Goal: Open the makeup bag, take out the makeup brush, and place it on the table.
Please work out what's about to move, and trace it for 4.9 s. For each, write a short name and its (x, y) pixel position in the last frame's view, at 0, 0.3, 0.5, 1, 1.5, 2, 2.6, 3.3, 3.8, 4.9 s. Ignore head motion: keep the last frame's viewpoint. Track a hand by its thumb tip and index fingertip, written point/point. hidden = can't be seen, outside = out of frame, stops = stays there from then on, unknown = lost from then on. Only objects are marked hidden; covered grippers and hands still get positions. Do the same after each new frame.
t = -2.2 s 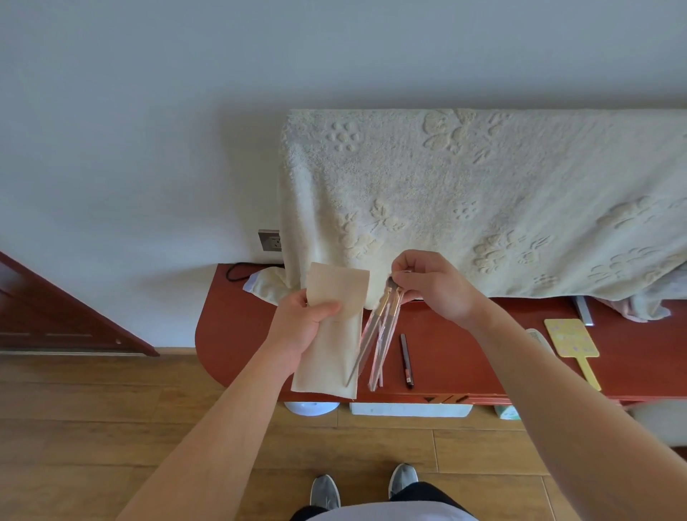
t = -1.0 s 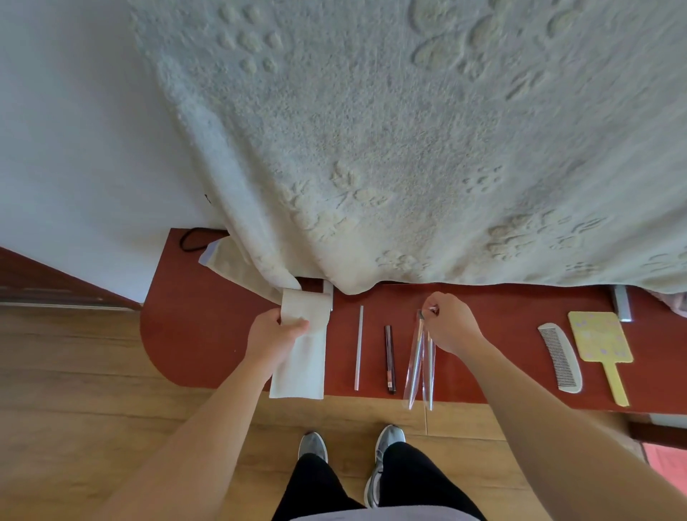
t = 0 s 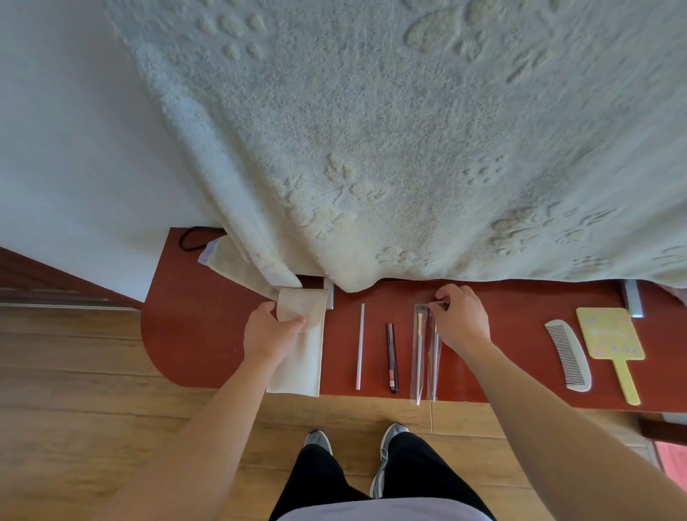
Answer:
thin white makeup pencil: (360, 346) (360, 346) (360, 346) (362, 340) (362, 333) (327, 384) (289, 385) (278, 378) (281, 375) (362, 349)
small white pencil cap: hidden hidden hidden hidden hidden hidden (335, 314) (334, 356) (335, 356) hidden
left hand: (303, 317)/(289, 309) (306, 310)/(291, 296) (350, 319)/(346, 319) (357, 343)/(359, 344) (362, 333)/(365, 328) (332, 372)/(337, 368) (293, 379)/(299, 376) (280, 374)/(286, 372) (284, 370)/(289, 369) (364, 339)/(360, 333)
right hand: (435, 302)/(437, 295) (425, 299)/(431, 286) (410, 297)/(415, 284) (429, 319)/(431, 309) (386, 287)/(386, 279) (332, 313)/(331, 325) (336, 312)/(335, 327) (335, 353)/(337, 352) (334, 355)/(342, 348) (418, 351)/(422, 344)

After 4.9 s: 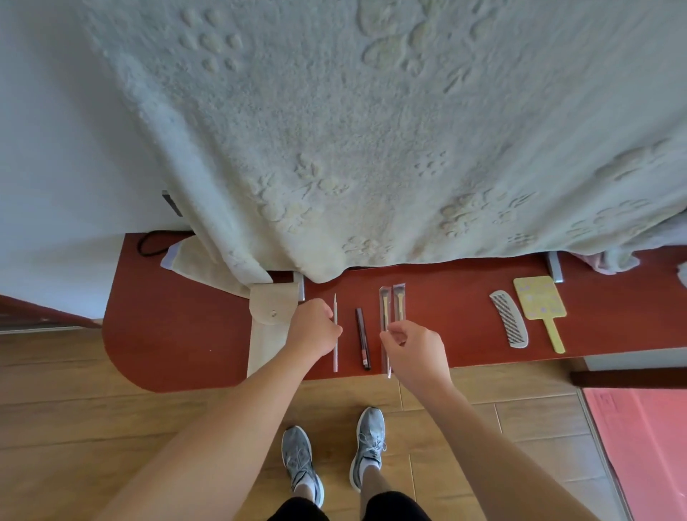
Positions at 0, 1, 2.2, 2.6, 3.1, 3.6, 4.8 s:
dark makeup pen: (363, 338) (364, 340) (349, 344) (325, 352) (314, 354) (296, 375) (270, 347)
small dark pen cap: hidden hidden hidden hidden hidden (344, 271) (313, 307)
left hand: (336, 324)/(333, 319) (372, 321)/(362, 326) (355, 332)/(355, 320) (331, 346)/(330, 341) (320, 353)/(322, 347) (301, 373)/(308, 373) (273, 344)/(278, 338)
right hand: (386, 328)/(389, 322) (408, 327)/(410, 320) (353, 297)/(353, 288) (320, 311)/(321, 301) (313, 318)/(309, 300) (347, 268)/(343, 259) (308, 308)/(310, 293)

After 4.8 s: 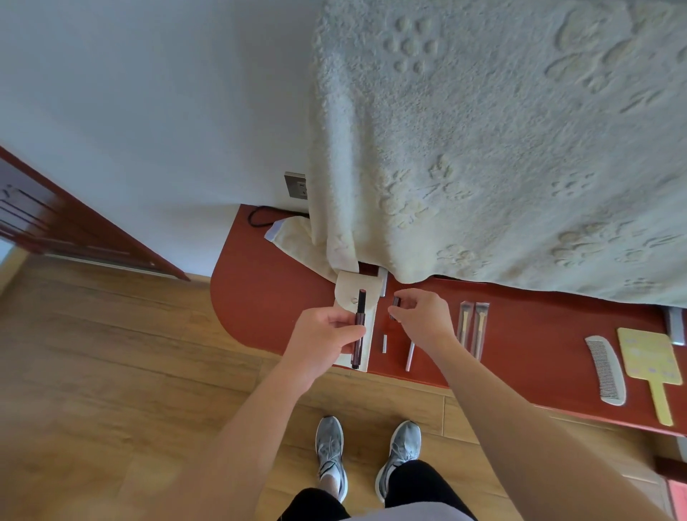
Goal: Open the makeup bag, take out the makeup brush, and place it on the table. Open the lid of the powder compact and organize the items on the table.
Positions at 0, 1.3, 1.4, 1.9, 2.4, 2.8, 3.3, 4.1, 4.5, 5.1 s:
dark makeup pen: (359, 330) (376, 318) (387, 317) (439, 324) (436, 326) (436, 325) (446, 338) stops
left hand: (363, 328)/(367, 324) (380, 315)/(382, 312) (393, 314)/(394, 310) (447, 331)/(440, 340) (441, 334)/(439, 334) (446, 333)/(440, 330) (450, 316)/(442, 301) (480, 326)/(482, 292) (639, 402)/(624, 360) outside
right hand: (392, 304)/(395, 290) (417, 306)/(424, 287) (429, 307)/(437, 287) (501, 349)/(508, 327) (513, 356)/(517, 334) (521, 359)/(524, 338) (523, 351)/(530, 329) (580, 390)/(600, 367) outside outside

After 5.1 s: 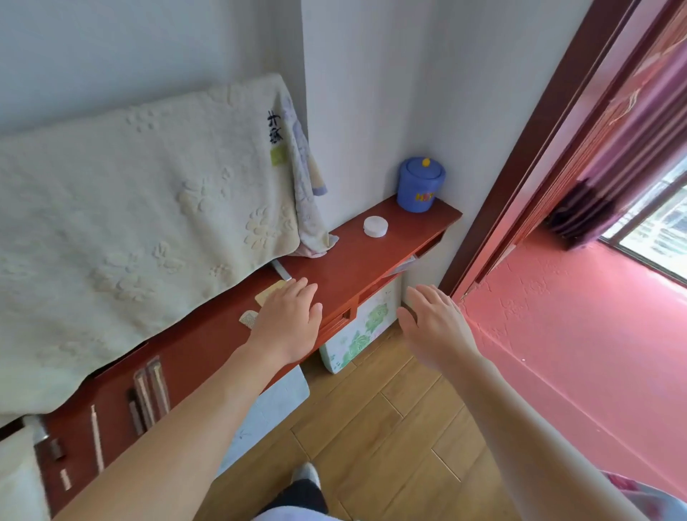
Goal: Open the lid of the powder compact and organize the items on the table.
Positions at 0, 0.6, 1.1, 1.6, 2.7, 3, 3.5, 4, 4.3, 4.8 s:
round white powder compact: (376, 227) (376, 227) (376, 227) (376, 227) (372, 231) (371, 238) stops
left hand: (316, 300)/(314, 281) (359, 230)/(355, 221) (376, 211)/(363, 206) (366, 221)/(348, 216) (380, 241)/(358, 232) (380, 244)/(358, 237) stops
right hand: (405, 305)/(407, 308) (433, 232)/(435, 226) (430, 194)/(426, 185) (396, 204)/(385, 192) (377, 235)/(362, 219) (379, 239)/(362, 223) (380, 241)/(362, 224) (375, 232)/(363, 226) (367, 220)/(365, 222) (358, 213)/(361, 219)

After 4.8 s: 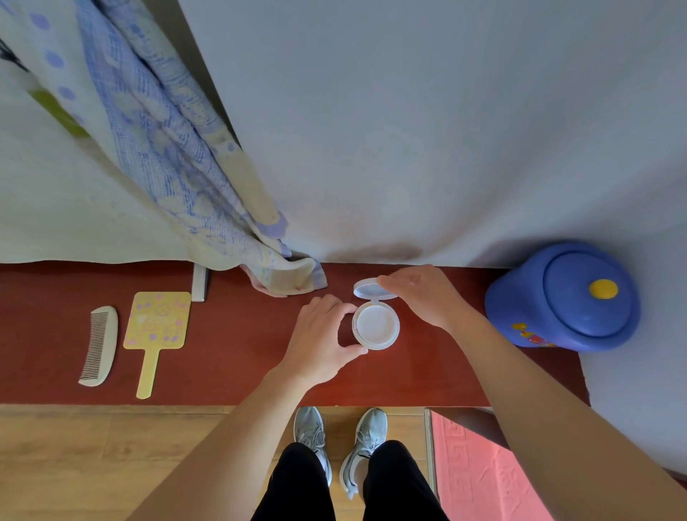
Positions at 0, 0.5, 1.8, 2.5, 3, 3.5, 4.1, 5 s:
left hand: (369, 347)/(355, 309) (367, 349)/(352, 307) (342, 333)/(319, 281) (325, 307)/(307, 259) (274, 325)/(257, 274) (133, 375)/(132, 322) outside outside
right hand: (380, 277)/(378, 287) (386, 280)/(381, 280) (411, 314)/(426, 264) (451, 313)/(457, 261) (421, 311)/(428, 258) (290, 362)/(310, 301) outside/(22, 361) outside

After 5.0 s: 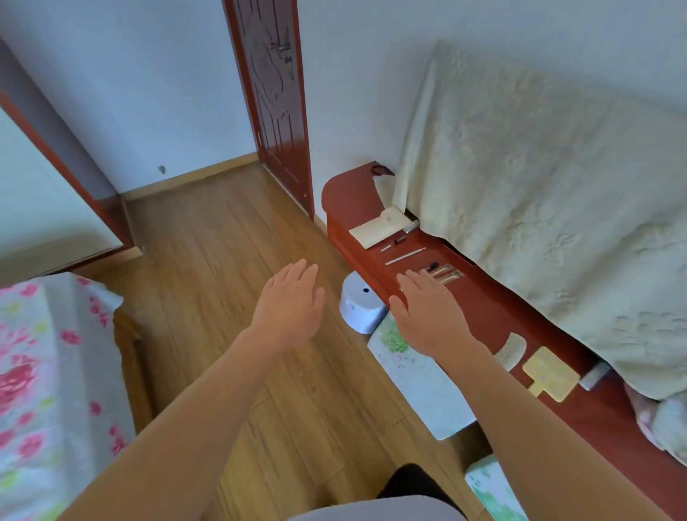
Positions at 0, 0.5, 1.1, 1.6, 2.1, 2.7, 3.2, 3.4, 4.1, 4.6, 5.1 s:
makeup brush in clear sleeve: (440, 272) (440, 272) (440, 272) (440, 272) (440, 272) (432, 274) (436, 280) (440, 283) stops
makeup brush in clear sleeve: (449, 278) (449, 278) (449, 278) (449, 278) (449, 278) (440, 281) (446, 288) (450, 290) (453, 292) (453, 291) (457, 280)
thin white makeup pencil: (405, 257) (405, 257) (405, 257) (405, 257) (405, 257) (412, 253) (398, 246) (396, 243) (393, 236) stops
dark makeup pen: (432, 267) (432, 267) (432, 267) (432, 267) (432, 267) (417, 255) (403, 248) (401, 245) (396, 240) stops
left hand: (319, 284)/(312, 261) (303, 221)/(298, 206) (364, 190)/(367, 180) (417, 217)/(425, 210) (426, 265)/(428, 264) (428, 274)/(417, 277) (434, 280)/(425, 284) (439, 284)/(430, 289) (442, 288)/(433, 292) (443, 289)/(433, 289) (430, 266)/(423, 267)
right hand: (396, 296)/(400, 274) (364, 233)/(369, 226) (413, 201)/(424, 198) (453, 244)/(470, 247) (439, 271)/(447, 275) (435, 282)/(440, 284) (443, 292)/(447, 292) (448, 295)/(451, 295) (451, 297)/(456, 296) (450, 296)/(456, 296) (451, 283)/(455, 285)

